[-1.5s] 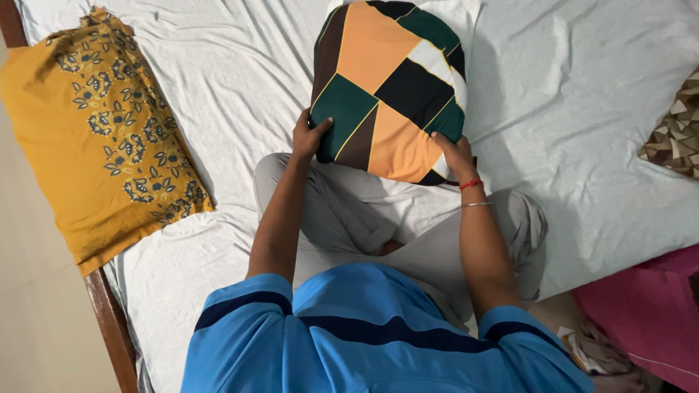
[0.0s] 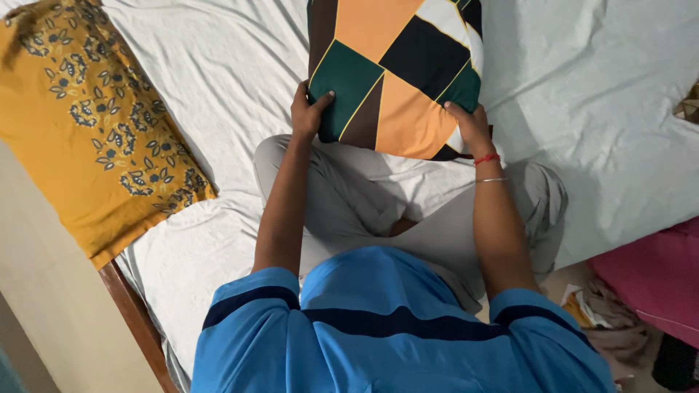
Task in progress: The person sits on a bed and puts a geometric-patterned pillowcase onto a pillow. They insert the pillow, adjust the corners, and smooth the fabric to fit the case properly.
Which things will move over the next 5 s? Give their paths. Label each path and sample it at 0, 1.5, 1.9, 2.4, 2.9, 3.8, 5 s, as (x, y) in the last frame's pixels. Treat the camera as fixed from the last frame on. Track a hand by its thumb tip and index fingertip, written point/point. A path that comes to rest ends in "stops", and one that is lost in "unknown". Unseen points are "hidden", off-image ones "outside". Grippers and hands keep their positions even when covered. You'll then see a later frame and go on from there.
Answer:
geometric-patterned pillow: (393, 63) (212, 115) (119, 285) (160, 290) (139, 282) (149, 289) (120, 312)
white pillow: (437, 171) (437, 171) (437, 171) (437, 171) (437, 171) (437, 171) (382, 55)
left hand: (330, 93)/(317, 82) (166, 175)/(90, 148) (63, 356)/(17, 375) (197, 267)/(144, 279) (214, 206)/(212, 198) (223, 226)/(215, 222) (218, 177)/(191, 179)
right hand: (448, 104)/(447, 102) (307, 115)/(302, 91) (226, 276)/(226, 270) (300, 139)/(293, 127) (359, 121)/(362, 93) (360, 116)/(360, 87) (402, 99)/(431, 76)

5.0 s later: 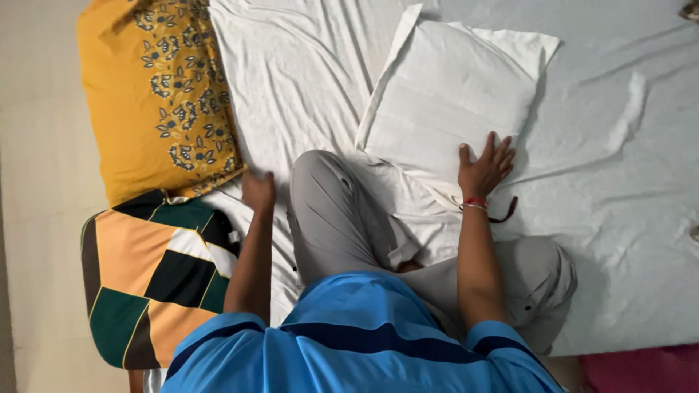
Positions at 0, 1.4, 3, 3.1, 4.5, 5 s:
white pillow: (453, 104) (458, 97) (211, 20) outside stops
left hand: (271, 171)/(246, 167) (391, 124)/(381, 108) (123, 44)/(81, 28) (187, 96)/(160, 80) (251, 124)/(233, 103) outside
right hand: (460, 145)/(492, 133) (486, 148)/(517, 136) unknown

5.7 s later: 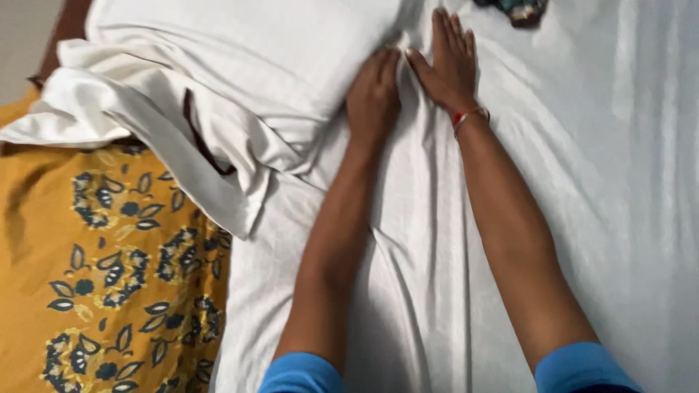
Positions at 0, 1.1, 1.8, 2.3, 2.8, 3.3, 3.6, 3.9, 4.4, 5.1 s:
geometric-patterned pillowcase: (513, 11) hidden (562, 83) outside outside hidden hidden outside outside outside
left hand: (387, 74)/(392, 49) (369, 81)/(349, 48) (477, 189)/(463, 142) outside outside outside outside outside outside outside
right hand: (408, 52)/(436, 12) (443, 4)/outside (495, 183)/(506, 182) outside outside outside outside outside outside outside

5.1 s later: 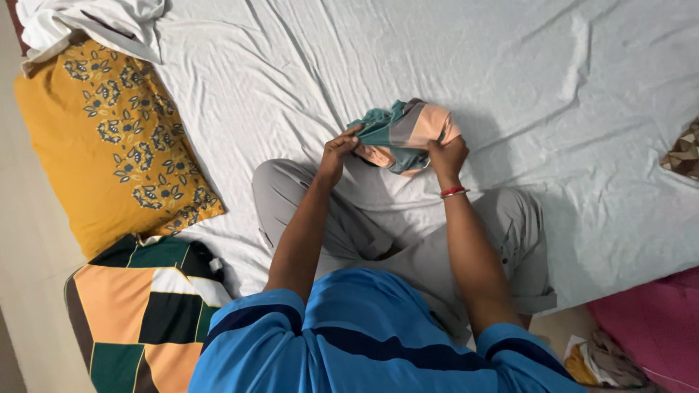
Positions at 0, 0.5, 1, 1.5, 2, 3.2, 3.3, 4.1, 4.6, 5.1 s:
geometric-patterned pillowcase: (402, 134) (398, 132) (389, 137) (413, 133) (385, 103) (370, 110) (371, 109) (378, 107) (386, 111) (406, 139)
left hand: (352, 139)/(358, 145) (364, 146)/(359, 135) (395, 163)/(389, 148) (382, 127)/(373, 129) (356, 80)/(356, 77) (303, 104)/(314, 103) (294, 102)/(307, 99) (300, 111)/(307, 92) (387, 140)/(387, 158) (366, 156)/(398, 128)
right hand: (433, 138)/(441, 127) (421, 131)/(421, 133) (406, 150)/(403, 135) (443, 126)/(443, 127) (465, 121)/(455, 132) (451, 126)/(445, 132) (472, 120)/(467, 132) (465, 126)/(486, 108) (392, 151)/(393, 129) (458, 124)/(459, 122)

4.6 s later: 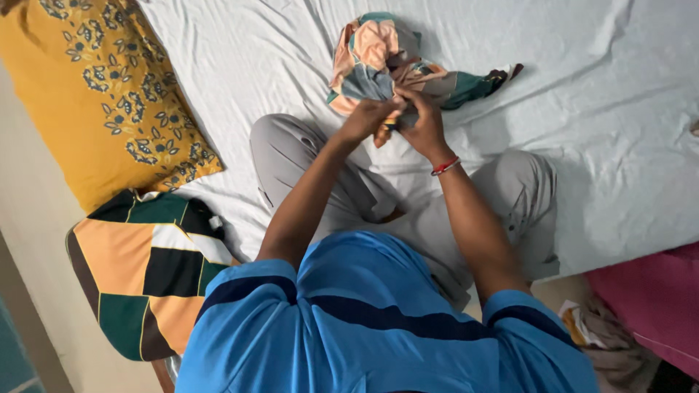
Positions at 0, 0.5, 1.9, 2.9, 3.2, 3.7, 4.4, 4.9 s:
geometric-patterned pillowcase: (393, 71) (414, 102) (393, 109) (406, 83) (396, 80) (414, 81) (435, 92) (428, 100)
left hand: (393, 104)/(392, 124) (369, 120)/(405, 89) (360, 98)/(355, 78) (313, 9)/(334, 3) (301, 4)/outside (377, 85)/(357, 20) (390, 106)/(394, 93) (383, 84)/(394, 90)
right hand: (398, 116)/(400, 92) (471, 88)/(472, 85) (420, 125)/(416, 123) (514, 92)/(517, 86) (513, 100)/(517, 93) (476, 88)/(502, 65) (489, 85)/(479, 73) (467, 92)/(457, 94)

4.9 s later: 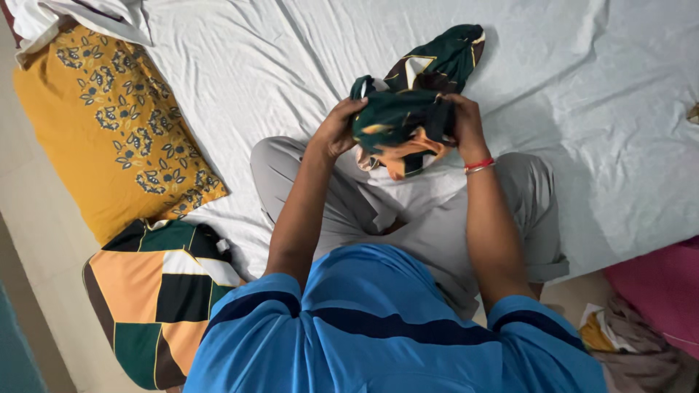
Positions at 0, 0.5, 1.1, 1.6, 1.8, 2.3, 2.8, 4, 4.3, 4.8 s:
geometric-patterned pillowcase: (413, 109) (412, 105) (403, 99) (416, 100) (420, 102) (418, 94) (411, 96) (387, 106) stops
left hand: (365, 99)/(378, 103) (369, 101)/(379, 97) (384, 127)/(376, 78) (320, 103)/(305, 77) (298, 98)/(281, 76) (379, 139)/(380, 110) (364, 117)/(360, 98) (298, 92)/(308, 76) (292, 93)/(311, 76) (289, 93)/(310, 80)
right hand: (451, 98)/(442, 101) (431, 106)/(439, 110) (405, 128)/(401, 120) (538, 85)/(530, 82) (572, 97)/(556, 94) (443, 115)/(442, 117) (398, 138)/(407, 121) (417, 151)/(412, 121) (423, 136)/(424, 109) (451, 98)/(445, 108)

